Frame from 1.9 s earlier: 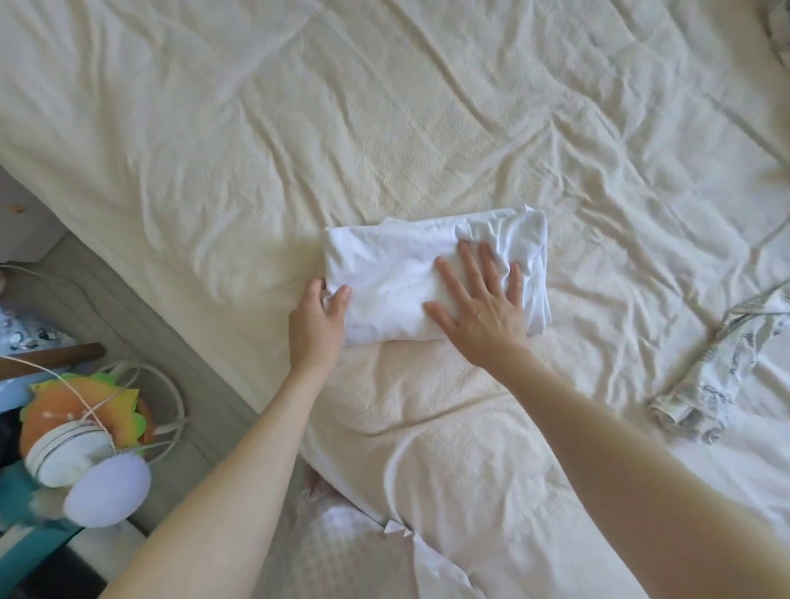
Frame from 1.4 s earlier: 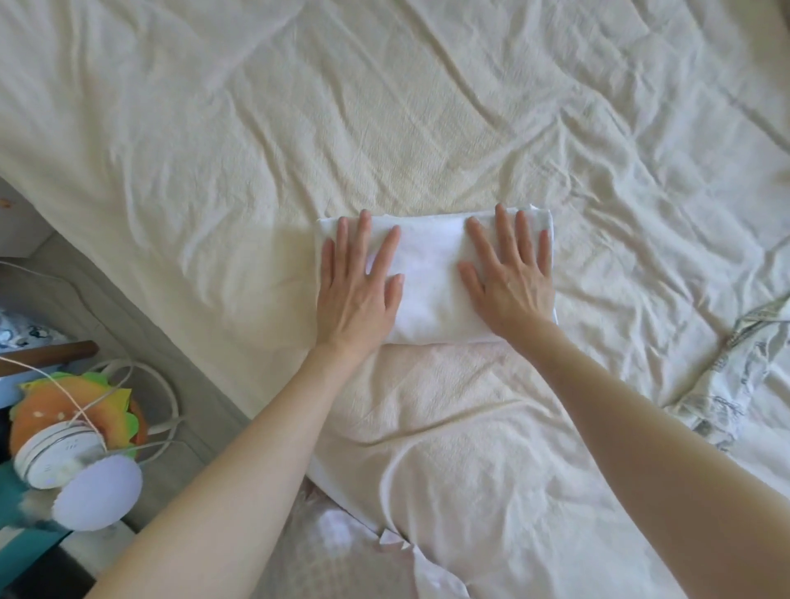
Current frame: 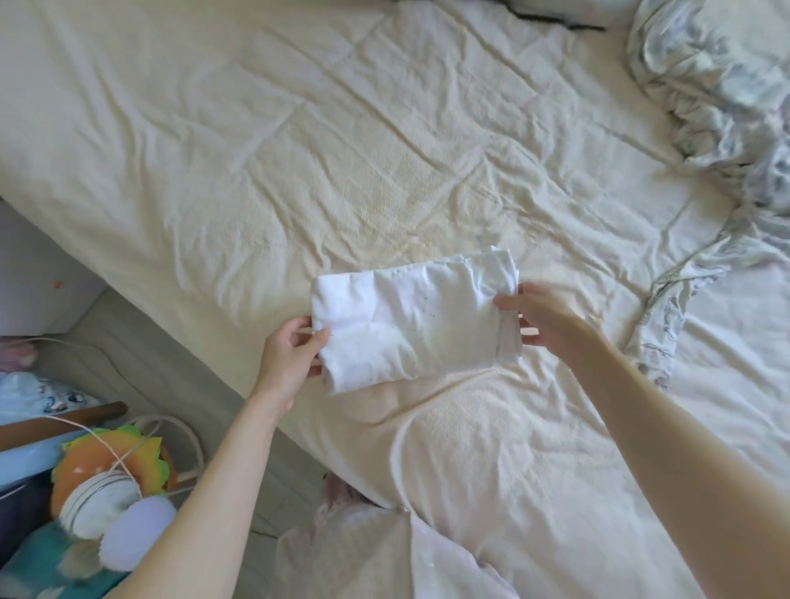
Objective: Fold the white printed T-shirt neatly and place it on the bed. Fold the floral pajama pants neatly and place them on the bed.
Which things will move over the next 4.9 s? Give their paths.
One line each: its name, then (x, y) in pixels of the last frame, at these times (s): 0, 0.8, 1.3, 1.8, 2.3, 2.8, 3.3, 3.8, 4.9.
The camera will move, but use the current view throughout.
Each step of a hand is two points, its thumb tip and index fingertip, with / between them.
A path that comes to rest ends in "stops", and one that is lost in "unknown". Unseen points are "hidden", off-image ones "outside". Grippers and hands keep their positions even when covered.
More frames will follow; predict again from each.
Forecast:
folded white T-shirt: (417, 320) (490, 592) outside outside outside outside outside outside outside
left hand: (325, 329)/(325, 324) (382, 597)/(381, 585) outside outside outside outside outside outside outside
right hand: (496, 302)/(495, 297) outside outside outside outside outside outside outside outside

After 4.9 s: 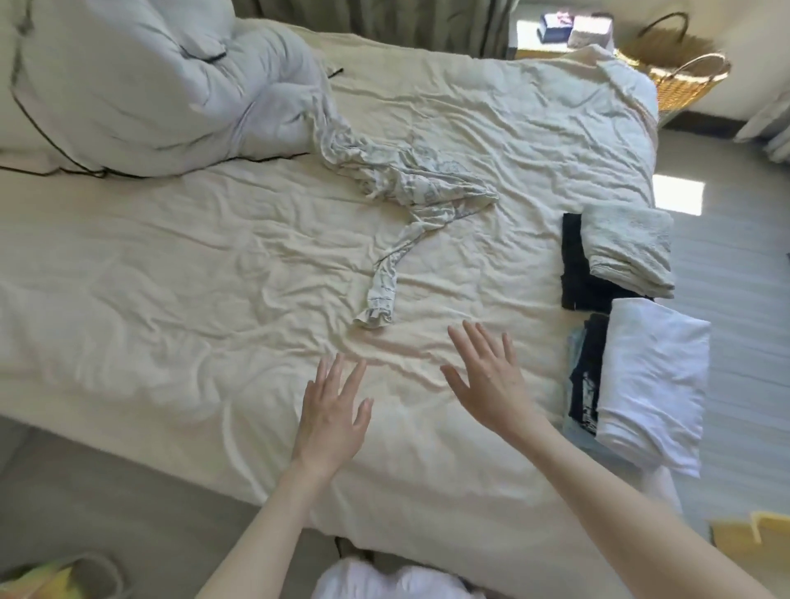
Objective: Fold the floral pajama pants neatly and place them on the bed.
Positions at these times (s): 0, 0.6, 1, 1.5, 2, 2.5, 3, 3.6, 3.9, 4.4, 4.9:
patterned pajama top: (407, 180) (407, 180) (438, 203) (422, 219) (386, 255) (376, 281) (360, 294) (344, 347) (364, 379) (372, 366) (374, 348)
left hand: (367, 394)/(360, 354) (338, 332)/(334, 307) (341, 337)/(336, 312) (385, 312)/(386, 308) (343, 394)/(327, 387) (357, 317)/(375, 306) (348, 374)/(344, 379) (304, 438)/(319, 444) (320, 478)/(341, 476) (325, 454)/(309, 432) (343, 375)/(343, 384)
right hand: (443, 363)/(450, 323) (383, 299)/(403, 281) (391, 293)/(388, 265) (382, 354)/(370, 342) (389, 300)/(397, 293) (367, 370)/(363, 371) (380, 344)/(387, 346) (385, 363)/(375, 355) (431, 389)/(423, 404) (373, 436)/(375, 435) (345, 417)/(343, 425)

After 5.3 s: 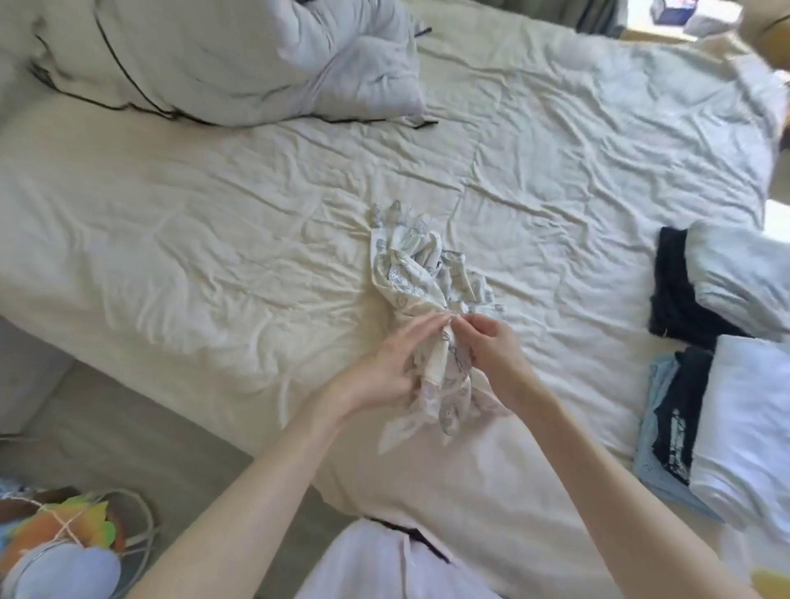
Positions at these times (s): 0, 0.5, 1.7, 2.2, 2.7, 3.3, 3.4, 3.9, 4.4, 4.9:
patterned pajama top: (434, 309) (420, 319) (237, 275) (198, 300) (213, 326) (180, 321) (171, 311) (130, 324) (159, 290) outside
left hand: (434, 377)/(451, 311) (362, 164)/(394, 177) outside outside outside outside outside outside outside unknown
right hand: (450, 321)/(445, 343) (387, 106)/(372, 168) (178, 46)/(189, 30) (284, 103)/(276, 114) (232, 206)/(261, 210) (225, 130)/(190, 139) (201, 94)/(165, 108) outside/(136, 29) (152, 1)/outside unknown

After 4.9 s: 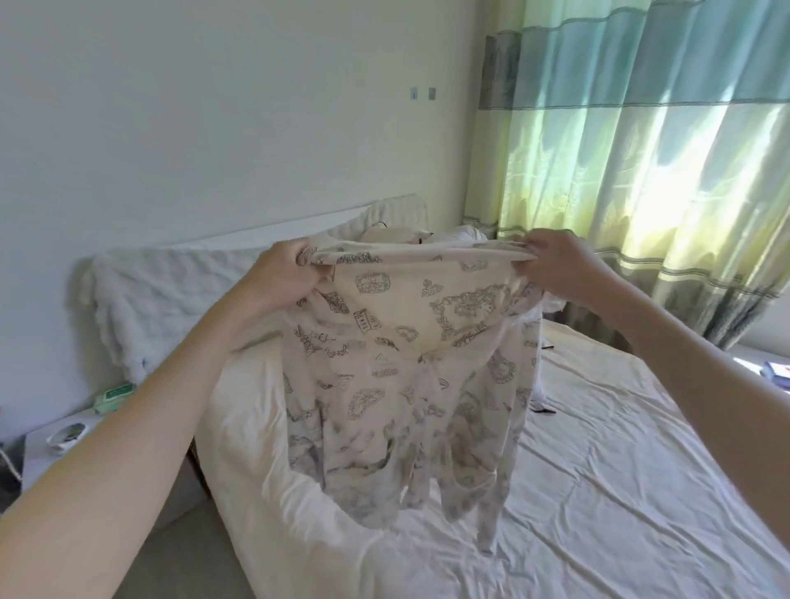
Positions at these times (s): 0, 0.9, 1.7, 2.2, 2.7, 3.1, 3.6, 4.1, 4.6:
patterned pajama top: (413, 383) (402, 483) (298, 597) outside outside outside (262, 557) (337, 459) (349, 498)
left hand: (327, 265)/(330, 270) (297, 355)/(301, 355) (164, 429)/(178, 437) (77, 453)/(81, 459) outside (1, 576)/(51, 552) (142, 397)/(161, 396) (292, 379)/(293, 385) (279, 451)/(277, 442)
right hand: (517, 259)/(508, 254) (472, 355)/(467, 365) (444, 418)/(407, 429) (381, 435)/(372, 441) (346, 460)/(335, 486) (376, 516)/(371, 531) (389, 379)/(382, 380) (388, 383)/(385, 382) (367, 443)/(373, 433)

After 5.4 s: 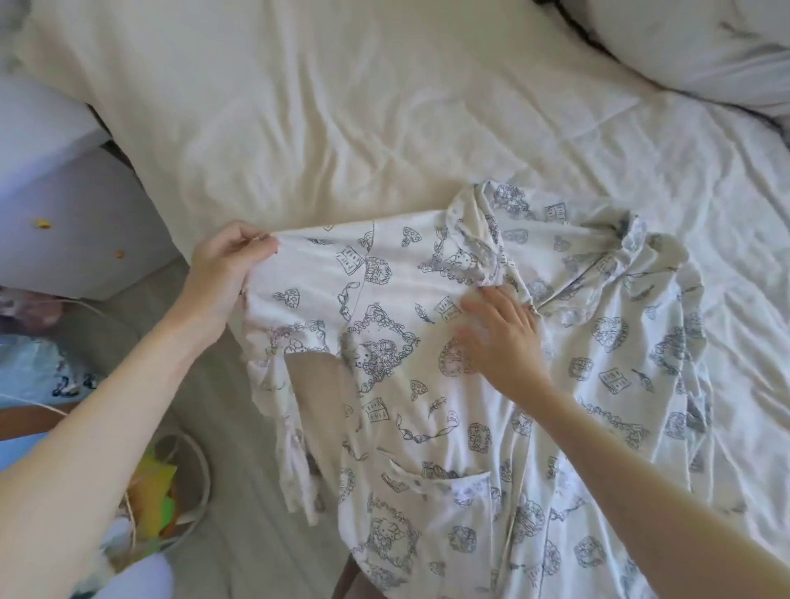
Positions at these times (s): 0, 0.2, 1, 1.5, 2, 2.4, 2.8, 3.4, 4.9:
patterned pajama top: (506, 401) (503, 388) (505, 371) (516, 371) (531, 361) (532, 361) (533, 361) (527, 394) (596, 427)
left hand: (276, 243)/(272, 249) (306, 246)/(305, 260) (360, 195)/(369, 186) (492, 170)/(472, 149) (463, 159)/(462, 154) (491, 149)/(485, 153) (501, 143)/(476, 149) (581, 358)/(595, 315) (581, 421)/(580, 419)
right hand: (460, 324)/(464, 297) (479, 229)/(500, 232) (559, 193)/(547, 182) (617, 215)/(622, 226) (633, 232)/(624, 230) (614, 213)/(610, 206) (638, 189)/(641, 182) (676, 383)/(687, 404) (731, 498)/(711, 484)

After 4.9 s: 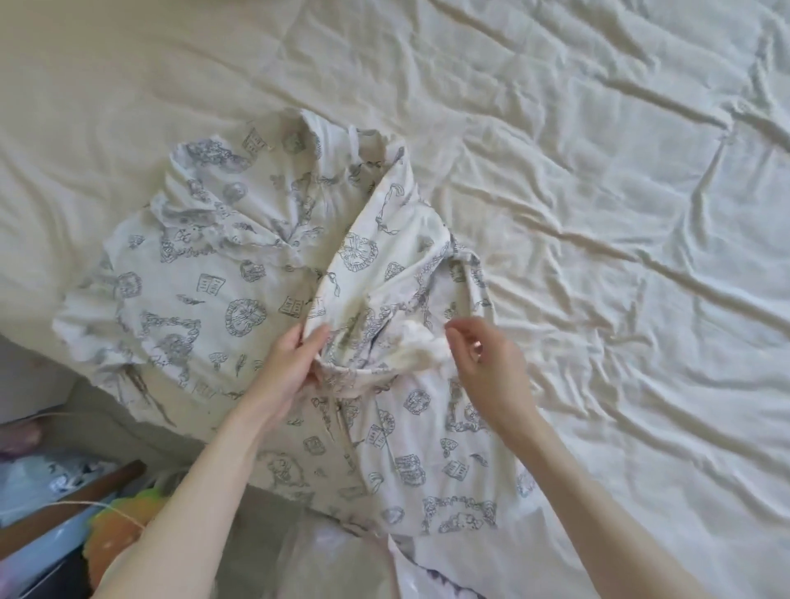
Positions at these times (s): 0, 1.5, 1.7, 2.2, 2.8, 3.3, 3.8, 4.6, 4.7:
patterned pajama top: (333, 327) (321, 334) (313, 337) (340, 320) (345, 316) (329, 319) (310, 329) (311, 325) (317, 324)
left hand: (330, 327)/(339, 323) (200, 432)/(210, 420) (245, 350)/(255, 333) (377, 164)/(371, 181) (371, 151)/(366, 156) (279, 335)/(271, 327) (219, 339)/(223, 342) (204, 419)/(209, 406) (192, 432)/(204, 422)
right hand: (450, 328)/(443, 323) (392, 345)/(383, 350) (427, 297)/(425, 304) (459, 257)/(456, 260) (455, 248)/(453, 258) (398, 348)/(387, 346) (318, 396)/(322, 392) (275, 449)/(285, 449) (294, 445)/(302, 443)

